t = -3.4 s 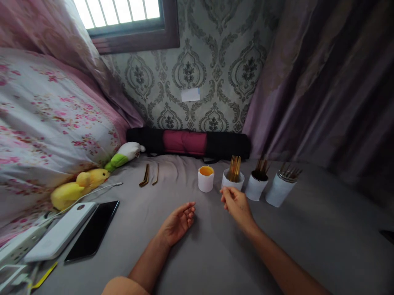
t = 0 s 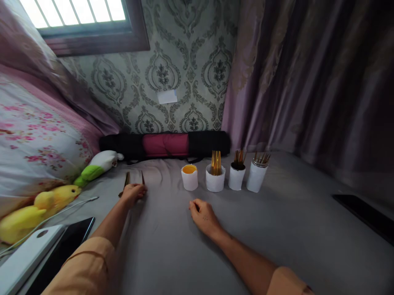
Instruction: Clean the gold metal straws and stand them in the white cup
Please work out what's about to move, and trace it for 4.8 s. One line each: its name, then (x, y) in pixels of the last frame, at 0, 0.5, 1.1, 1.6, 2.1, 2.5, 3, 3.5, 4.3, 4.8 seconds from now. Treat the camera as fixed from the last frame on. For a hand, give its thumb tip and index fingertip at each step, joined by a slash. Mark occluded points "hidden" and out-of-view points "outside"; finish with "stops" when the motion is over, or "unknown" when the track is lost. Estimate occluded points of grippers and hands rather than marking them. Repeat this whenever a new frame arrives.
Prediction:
bent gold metal straw: (143, 180) (146, 183) (153, 189) (157, 196) (161, 190) (173, 188) (190, 192) (192, 196) stops
right hand: (192, 202)/(191, 211) (191, 203)/(191, 212) (191, 203)/(190, 211) (190, 202)/(189, 210) (189, 204)/(187, 208) (190, 201)/(188, 205) (193, 199)/(188, 199) (195, 202)/(189, 199) (192, 200)/(191, 203) (195, 200)/(192, 200)

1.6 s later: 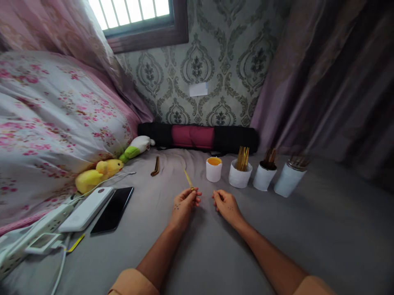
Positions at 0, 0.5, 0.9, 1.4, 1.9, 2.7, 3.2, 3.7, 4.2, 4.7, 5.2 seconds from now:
bent gold metal straw: (188, 179) (193, 174) (204, 174) (220, 181) (221, 185) (222, 186) (222, 187) (222, 188) (222, 187) (222, 186) (222, 190)
left hand: (197, 191)/(198, 189) (201, 196)/(203, 192) (205, 202)/(210, 196) (207, 207)/(214, 203) (205, 209)/(212, 206) (207, 208)/(213, 208) (211, 212)/(214, 208) stops
right hand: (214, 192)/(212, 199) (213, 193)/(211, 197) (215, 191)/(212, 194) (219, 189)/(214, 189) (220, 192)/(214, 188) (218, 190)/(215, 193) (220, 190)/(217, 190) (221, 190)/(218, 191) (221, 190)/(217, 191) (222, 188)/(218, 190) (233, 173)/(228, 177)

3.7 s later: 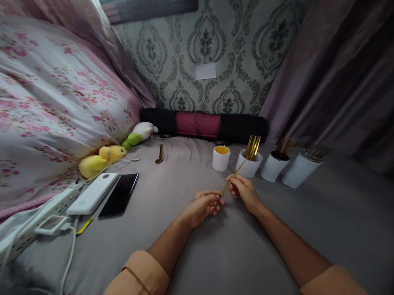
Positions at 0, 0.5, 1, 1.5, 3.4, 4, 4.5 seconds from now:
bent gold metal straw: (233, 177) (234, 176) (234, 175) (233, 179) (278, 152) (290, 142) (279, 143)
left hand: (221, 198)/(223, 195) (219, 198)/(223, 196) (219, 199)/(222, 195) (219, 199)/(222, 195) (210, 189)/(214, 187) stops
right hand: (231, 179)/(227, 180) (231, 180)/(227, 180) (233, 177)/(228, 179) (246, 162)/(240, 166) (313, 132)/(308, 137) (317, 126)/(310, 131) (301, 122)/(296, 127)

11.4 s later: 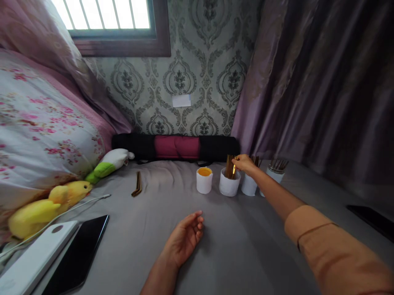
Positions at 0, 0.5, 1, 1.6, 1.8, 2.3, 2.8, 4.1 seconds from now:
left hand: (197, 216)/(201, 213) (197, 216)/(201, 213) (197, 216)/(201, 213) (197, 216)/(201, 213) (197, 216)/(201, 214) (196, 216)/(201, 214) (197, 215)/(201, 214) (146, 192)/(145, 191)
right hand: (232, 161)/(232, 164) (232, 163)/(231, 162) (239, 162)/(237, 157) (239, 160)/(234, 158) (236, 161)/(232, 161) (211, 184)/(210, 190) (206, 196)/(206, 204) (206, 198)/(207, 207)

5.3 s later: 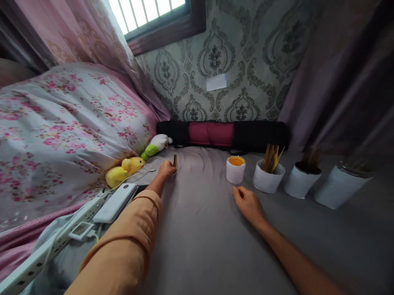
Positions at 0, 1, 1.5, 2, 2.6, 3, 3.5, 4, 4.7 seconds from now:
bent gold metal straw: (175, 162) (175, 162) (175, 162) (176, 161) (176, 163) (176, 163) (189, 169) (204, 175) (222, 177)
left hand: (175, 170)/(174, 169) (173, 169)/(174, 169) (174, 168)/(174, 168) (177, 166)/(176, 166) (180, 169)/(180, 168) (181, 171)/(181, 170) (196, 177)/(196, 176) (213, 187)/(215, 187) (226, 204)/(231, 200)
right hand: (235, 188)/(235, 197) (235, 188)/(235, 198) (235, 189)/(234, 197) (235, 189)/(235, 198) (235, 189)/(235, 198) (235, 189)/(235, 199) (235, 189)/(235, 198) (234, 189)/(233, 196) (233, 187)/(228, 190)

